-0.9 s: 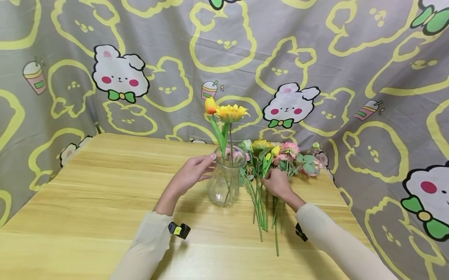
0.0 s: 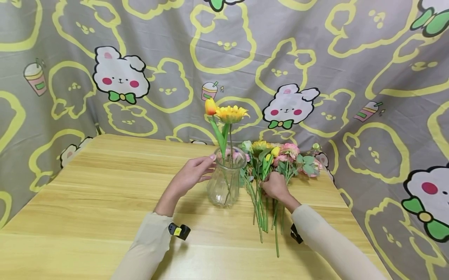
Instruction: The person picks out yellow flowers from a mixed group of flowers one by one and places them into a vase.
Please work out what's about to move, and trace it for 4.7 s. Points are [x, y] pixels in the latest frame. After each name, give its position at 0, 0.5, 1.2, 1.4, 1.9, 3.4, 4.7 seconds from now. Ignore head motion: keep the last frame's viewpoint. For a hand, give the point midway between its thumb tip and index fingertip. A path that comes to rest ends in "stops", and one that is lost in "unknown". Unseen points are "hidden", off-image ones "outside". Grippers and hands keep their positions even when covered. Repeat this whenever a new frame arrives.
yellow tulip with spread leaves: [269, 166] [269, 164] [273, 150] [273, 144] [274, 119] [259, 121] [242, 139]
right hand: [264, 188] [266, 185] [272, 165] [273, 158] [274, 131] [254, 135] [239, 154]

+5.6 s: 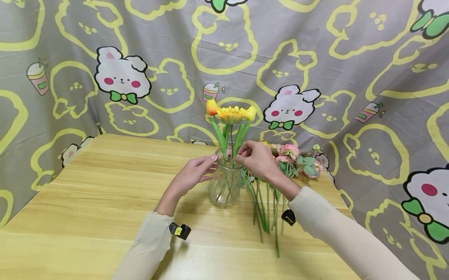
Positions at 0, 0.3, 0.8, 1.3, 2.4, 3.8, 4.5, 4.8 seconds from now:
right hand: [238, 157] [239, 156] [255, 146] [265, 156] [259, 175] [260, 176] [262, 172] [263, 168]

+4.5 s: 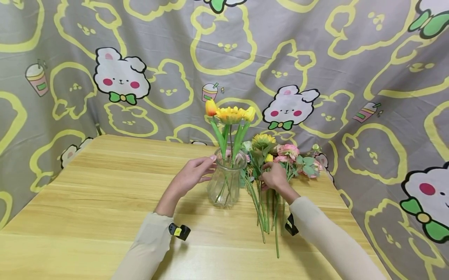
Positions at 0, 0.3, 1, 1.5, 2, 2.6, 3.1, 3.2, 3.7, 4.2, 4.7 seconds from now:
sunflower with broad leaves: [263, 155] [262, 151] [262, 139] [263, 129] [267, 111] [285, 84] [278, 92] [275, 95] [262, 107] [255, 117] [253, 126]
right hand: [262, 172] [262, 168] [263, 159] [265, 151] [267, 135] [275, 108] [266, 114] [263, 117] [248, 130] [241, 143] [239, 151]

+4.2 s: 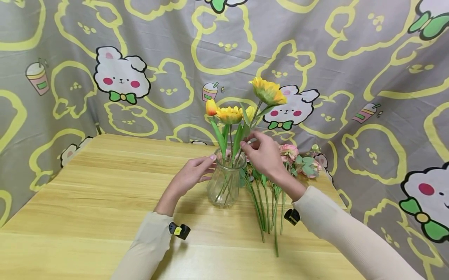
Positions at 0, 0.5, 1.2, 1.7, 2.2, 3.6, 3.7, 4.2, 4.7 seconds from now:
sunflower with broad leaves: [255, 117] [253, 125] [254, 129] stops
right hand: [242, 143] [240, 150] [245, 154] [243, 155] [248, 150] [264, 178] [264, 180] [266, 192] [269, 192]

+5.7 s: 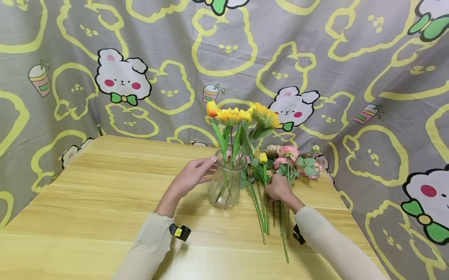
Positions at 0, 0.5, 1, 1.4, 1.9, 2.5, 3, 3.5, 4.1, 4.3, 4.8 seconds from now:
yellow tulip with narrow leaves: [265, 176] [263, 167] [264, 162] [271, 151] [289, 126] [287, 101] [281, 96] [267, 108] [256, 126] [251, 133] [244, 144]
right hand: [271, 192] [267, 183] [266, 177] [272, 162] [287, 135] [284, 111] [278, 101] [264, 116] [253, 133] [247, 142] [241, 156]

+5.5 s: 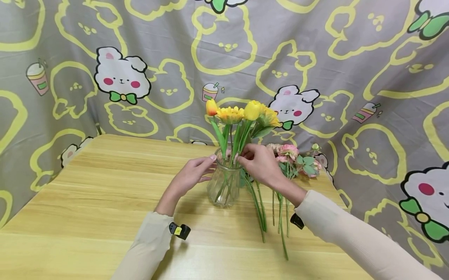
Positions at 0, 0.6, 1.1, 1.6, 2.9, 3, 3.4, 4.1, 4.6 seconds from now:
right hand: [238, 159] [239, 160] [241, 159] [247, 156] [243, 165] stops

